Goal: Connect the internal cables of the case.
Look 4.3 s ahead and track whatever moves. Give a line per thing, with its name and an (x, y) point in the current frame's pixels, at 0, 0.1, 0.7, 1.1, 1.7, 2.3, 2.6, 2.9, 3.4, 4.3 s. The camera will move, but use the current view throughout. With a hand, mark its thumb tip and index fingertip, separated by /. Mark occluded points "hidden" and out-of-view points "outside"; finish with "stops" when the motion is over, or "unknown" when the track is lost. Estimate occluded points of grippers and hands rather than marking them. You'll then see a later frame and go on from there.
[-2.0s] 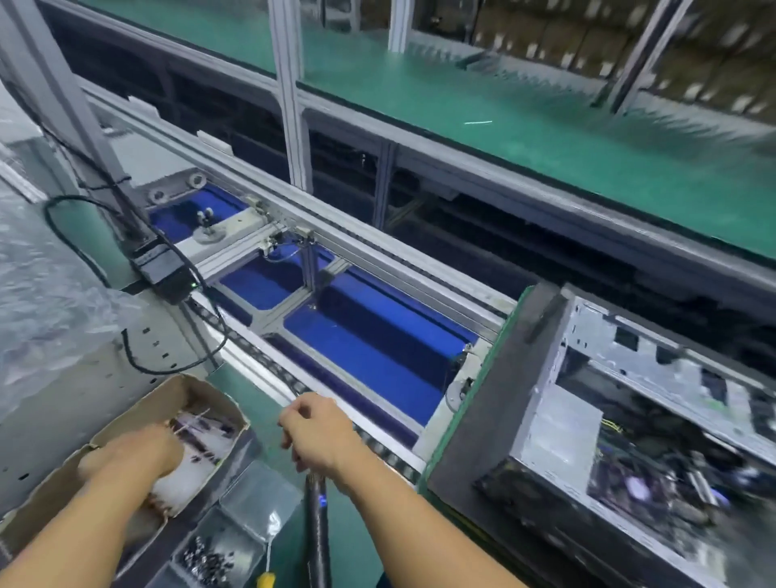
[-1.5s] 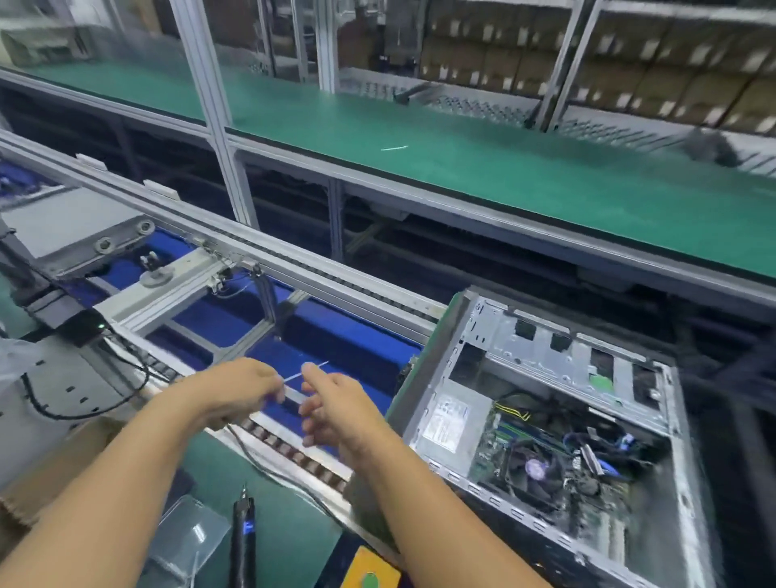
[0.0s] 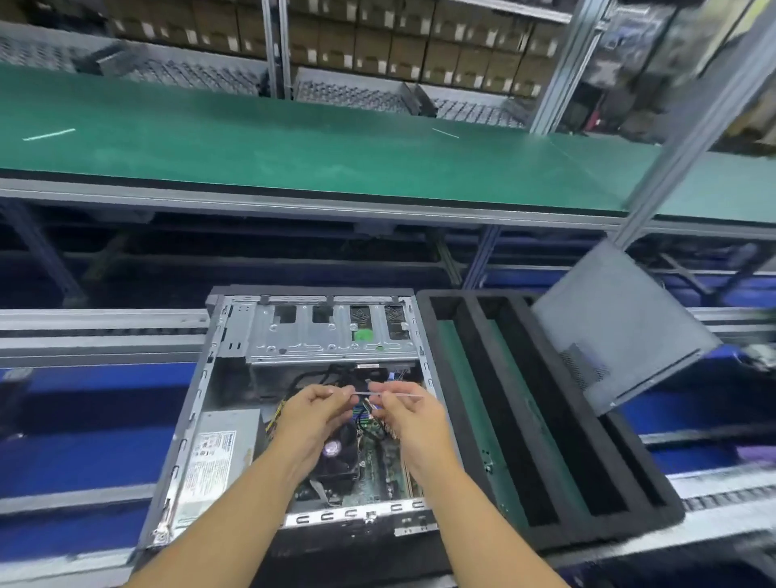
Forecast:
white cable tie: (386, 394) (388, 398) (432, 359) (391, 399) (395, 407) (406, 395) (402, 394) (394, 404) (388, 403) hidden
blue and black cable bundle: (377, 387) (377, 387) (381, 410) (375, 409) (380, 411) (386, 405) (386, 394) (382, 396) (382, 401) (382, 403)
left hand: (351, 391)/(344, 394) (357, 396)/(350, 398) (388, 417)/(358, 403) (371, 404)/(346, 392) (376, 411)/(356, 394) (392, 409)/(384, 396) (383, 397)/(382, 405) (369, 394)/(389, 385) (375, 399)/(390, 391) (366, 402)/(357, 395)
right hand: (381, 395)/(373, 389) (376, 398)/(370, 388) (418, 386)/(417, 376) (399, 430)/(405, 416) (398, 429)/(402, 421) (402, 408)/(391, 404) (405, 406)/(395, 403) (405, 421)/(408, 411) (404, 422)/(387, 427) (398, 430)/(398, 426)

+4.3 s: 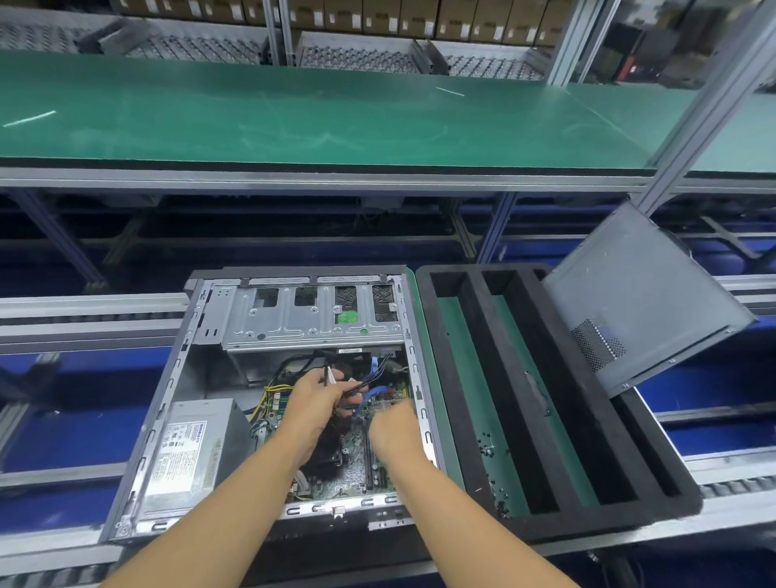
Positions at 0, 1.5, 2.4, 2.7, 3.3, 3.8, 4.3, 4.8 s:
left hand: (350, 387)/(341, 380) (355, 377)/(361, 376) (363, 375)/(364, 355) (364, 383)/(371, 373) (359, 381)/(362, 376) (359, 383)/(363, 375) stops
right hand: (383, 416)/(385, 411) (374, 400)/(362, 393) (374, 374)/(362, 372) (378, 373)/(371, 370) (377, 377)/(366, 367) (375, 377)/(365, 369) (373, 380)/(364, 372) (372, 380)/(371, 374)

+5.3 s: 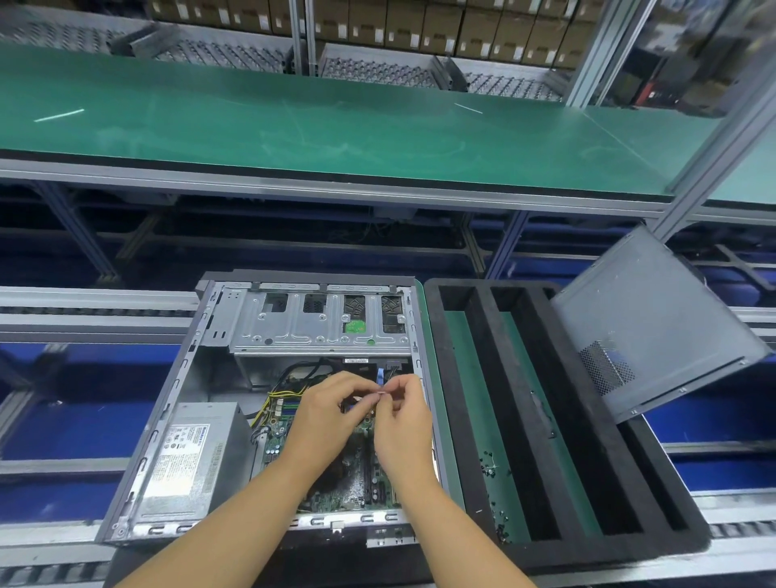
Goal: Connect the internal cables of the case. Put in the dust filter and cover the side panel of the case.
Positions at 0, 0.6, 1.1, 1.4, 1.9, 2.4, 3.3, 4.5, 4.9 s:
white cable tie: (381, 392) (379, 392) (386, 390) (375, 408) hidden hidden hidden hidden hidden
blue and black cable bundle: (377, 393) (378, 389) (376, 399) (377, 400) (380, 402) (369, 397) (365, 403) stops
left hand: (376, 396)/(384, 387) (375, 397)/(379, 394) (377, 394)/(374, 395) (377, 399)/(369, 398) (383, 401)/(370, 400) (339, 382)/(351, 379) (78, 430)/(90, 411) unknown
right hand: (384, 397)/(381, 393) (385, 389)/(378, 400) (407, 383)/(402, 397) (395, 441)/(395, 415) (380, 452)/(393, 418) (366, 431)/(350, 434) (180, 392)/(158, 387) unknown

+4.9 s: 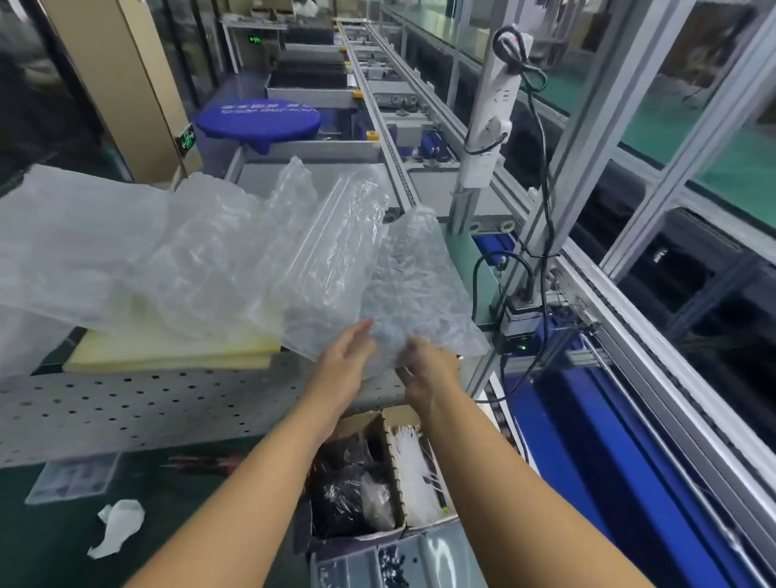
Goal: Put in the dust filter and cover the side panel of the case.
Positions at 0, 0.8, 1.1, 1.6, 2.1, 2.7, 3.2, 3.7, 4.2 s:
translucent dust filter sheet: (415, 297) (459, 374) (512, 438) outside outside outside outside outside outside
left hand: (373, 337)/(375, 313) (385, 376)/(361, 366) (439, 442)/(448, 438) (584, 549)/(611, 556) outside outside outside outside outside
right hand: (399, 345)/(405, 341) (514, 432)/(540, 435) (578, 556)/(593, 546) outside outside unknown

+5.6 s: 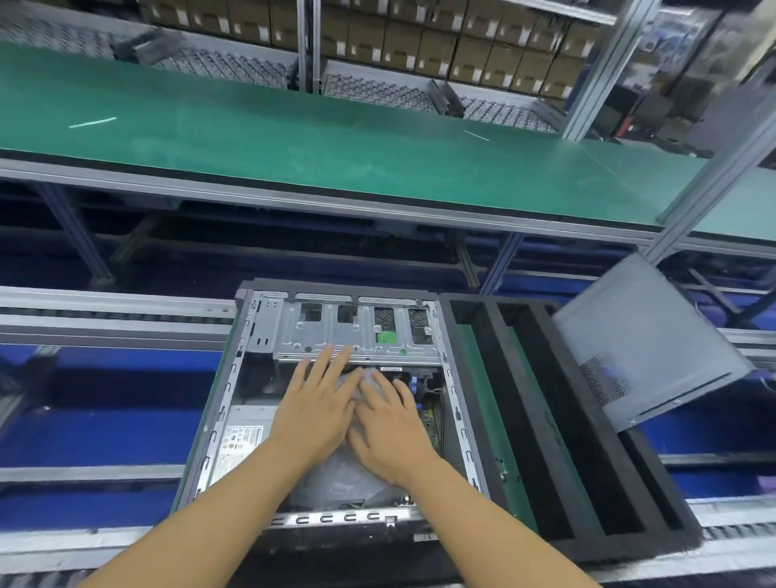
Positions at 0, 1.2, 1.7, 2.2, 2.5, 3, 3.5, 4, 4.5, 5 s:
translucent dust filter sheet: (346, 461) (348, 428) (356, 434) stops
gray metal side panel: (647, 342) (647, 342) (647, 342) (647, 342) (650, 341) (616, 331) (628, 317) (596, 278) (400, 305) (326, 355)
left hand: (351, 395)/(359, 364) (397, 410)/(401, 373) (512, 392)/(534, 369) (590, 427)/(574, 406) (570, 408)/(558, 397) (568, 403)/(559, 396) (566, 377)/(554, 371) (535, 256)/(528, 295) (355, 311)/(349, 308) (361, 421)/(359, 424)
right hand: (349, 415)/(347, 386) (405, 445)/(401, 407) (518, 412)/(503, 389) (645, 398)/(669, 410) (674, 378)/(708, 394) (663, 366)/(654, 368) (684, 331)/(674, 337) (695, 293)/(705, 272) (494, 349)/(472, 342) (483, 439)/(464, 398)

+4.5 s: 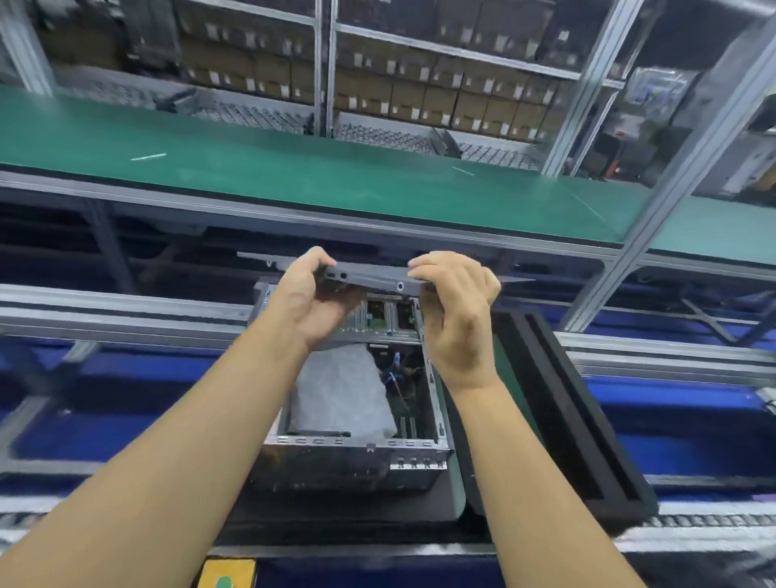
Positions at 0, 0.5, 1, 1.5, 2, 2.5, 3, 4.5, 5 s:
gray metal side panel: (378, 276) (320, 322) (328, 346) (331, 364) stops
left hand: (342, 266)/(338, 264) (346, 352)/(343, 349) (369, 391)/(370, 387) (366, 435)/(376, 443) (335, 396)/(343, 384) (278, 417)/(265, 375) (285, 416)/(268, 374) (302, 402)/(289, 358) (296, 462)/(304, 376)
right hand: (429, 280)/(415, 277) (440, 378)/(423, 339) (442, 382)/(430, 370) (445, 419)/(452, 397) (375, 401)/(387, 371) (369, 410)/(399, 379) (367, 414)/(398, 383) (380, 388)/(410, 362) (358, 431)/(378, 376)

